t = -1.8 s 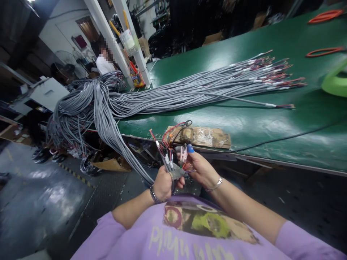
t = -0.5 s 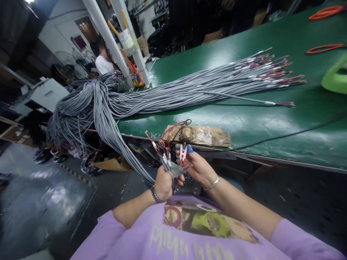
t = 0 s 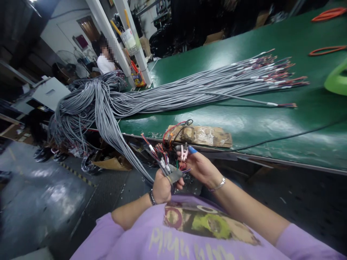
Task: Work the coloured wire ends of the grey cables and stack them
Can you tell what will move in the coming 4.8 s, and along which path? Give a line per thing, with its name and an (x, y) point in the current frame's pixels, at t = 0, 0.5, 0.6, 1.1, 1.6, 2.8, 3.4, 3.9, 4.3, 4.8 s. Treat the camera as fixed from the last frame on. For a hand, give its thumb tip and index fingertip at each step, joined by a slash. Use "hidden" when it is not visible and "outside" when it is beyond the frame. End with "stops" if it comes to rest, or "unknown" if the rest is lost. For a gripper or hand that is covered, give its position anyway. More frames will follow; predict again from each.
bunch of grey cables with coloured wire ends: (165, 165) (167, 164) (167, 164) (168, 165) (168, 166) (169, 171) (169, 171) (168, 164) (169, 162) (168, 167)
left hand: (182, 169)/(178, 176) (184, 164)/(181, 170) (184, 164)/(181, 170) (184, 164)/(181, 171) (185, 165)/(181, 172) (184, 173)/(183, 179) (186, 174)/(182, 179) (186, 166)/(184, 171) (188, 167)/(184, 171) (187, 169)/(183, 176)
right hand: (185, 145)/(180, 150) (188, 145)/(176, 153) (187, 144)/(177, 154) (186, 143)/(176, 150) (187, 142)/(179, 150) (177, 170)/(181, 172) (189, 160)/(188, 166) (184, 151)/(185, 158) (185, 144)/(177, 153) (187, 144)/(180, 151)

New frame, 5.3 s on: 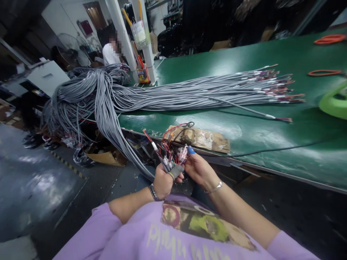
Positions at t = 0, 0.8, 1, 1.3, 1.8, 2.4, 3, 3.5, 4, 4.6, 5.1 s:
bunch of grey cables with coloured wire ends: (168, 163) (170, 163) (171, 164) (171, 163) (171, 164) (168, 166) (172, 172) (165, 169) (161, 167) (161, 169) (164, 169)
left hand: (184, 164)/(180, 170) (187, 165)/(182, 171) (188, 166)/(182, 170) (187, 166)/(182, 170) (188, 164)/(183, 171) (187, 169)/(182, 173) (190, 184)/(183, 185) (180, 172)/(178, 179) (177, 168)/(175, 175) (178, 171)/(175, 177) (182, 174)/(177, 178)

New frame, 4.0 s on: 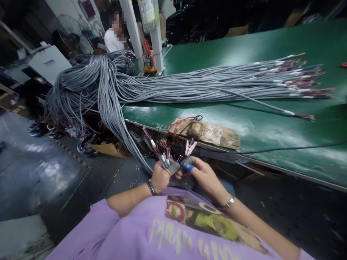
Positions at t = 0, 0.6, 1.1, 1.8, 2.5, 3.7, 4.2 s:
bunch of grey cables with coloured wire ends: (165, 160) (164, 162) (167, 162) (165, 162) (165, 161) (170, 154) (173, 156)
left hand: (181, 162)/(178, 168) (181, 165)/(178, 170) (186, 168)/(180, 172) (182, 165)/(178, 172) (182, 164)/(178, 172) (189, 160)/(183, 165) (191, 161)/(185, 165)
right hand: (182, 163)/(185, 166) (178, 161)/(182, 165) (175, 159)/(180, 163) (183, 157)/(184, 163) (180, 158)/(183, 163) (192, 139)/(182, 148) (193, 139)/(179, 148)

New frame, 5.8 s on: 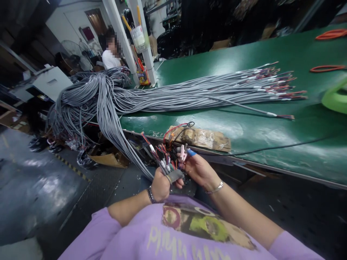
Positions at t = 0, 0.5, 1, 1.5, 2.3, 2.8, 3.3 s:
right hand: (186, 148)/(180, 151) (188, 148)/(177, 153) (190, 146)/(180, 152) (183, 166)/(184, 171) (184, 149)/(181, 158) (189, 145)/(176, 153) (191, 146)/(180, 154)

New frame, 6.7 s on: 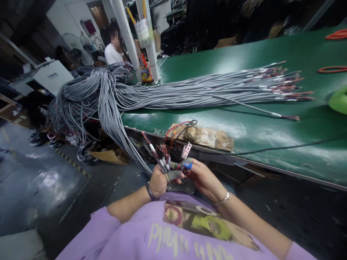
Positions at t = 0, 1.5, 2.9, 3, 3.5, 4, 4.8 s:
bunch of grey cables with coloured wire ends: (164, 165) (164, 165) (157, 172) (163, 173) (170, 171) (166, 163) (167, 165)
left hand: (184, 171)/(182, 171) (179, 169)/(180, 170) (173, 177)/(175, 175) (179, 180)/(178, 179) (188, 183)/(179, 181) (181, 165)/(176, 175) (183, 170)/(178, 178)
right hand: (181, 163)/(184, 168) (194, 156)/(191, 160) (177, 184)/(177, 184) (176, 185)/(178, 187) (177, 174)/(182, 176) (178, 167)/(183, 170) (177, 168)/(180, 170)

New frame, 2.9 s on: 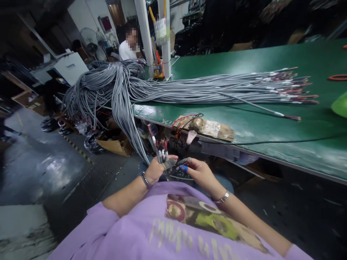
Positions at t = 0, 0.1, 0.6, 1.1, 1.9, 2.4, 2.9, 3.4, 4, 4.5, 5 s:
bunch of grey cables with coloured wire ends: (162, 155) (167, 157) (174, 156) (171, 149) (171, 151) (170, 150) (171, 151) (169, 150) (173, 152) (172, 152) (170, 151)
left hand: (177, 160)/(177, 161) (181, 162)/(180, 165) (190, 166)/(181, 166) (185, 151)/(179, 161) (186, 156)/(180, 163) (185, 154)/(178, 163) (185, 154)/(178, 164) (185, 154)/(178, 163) (187, 159)/(178, 166) (188, 157)/(179, 165) (185, 154)/(177, 164)
right hand: (179, 166)/(179, 167) (179, 166)/(180, 169) (181, 158)/(184, 161) (182, 152)/(185, 157) (180, 152)/(183, 157) (184, 149)/(187, 156) (180, 152)/(182, 156) (181, 151)/(184, 158) (183, 154)/(181, 155) (181, 152)/(183, 157) (182, 155)/(184, 159)

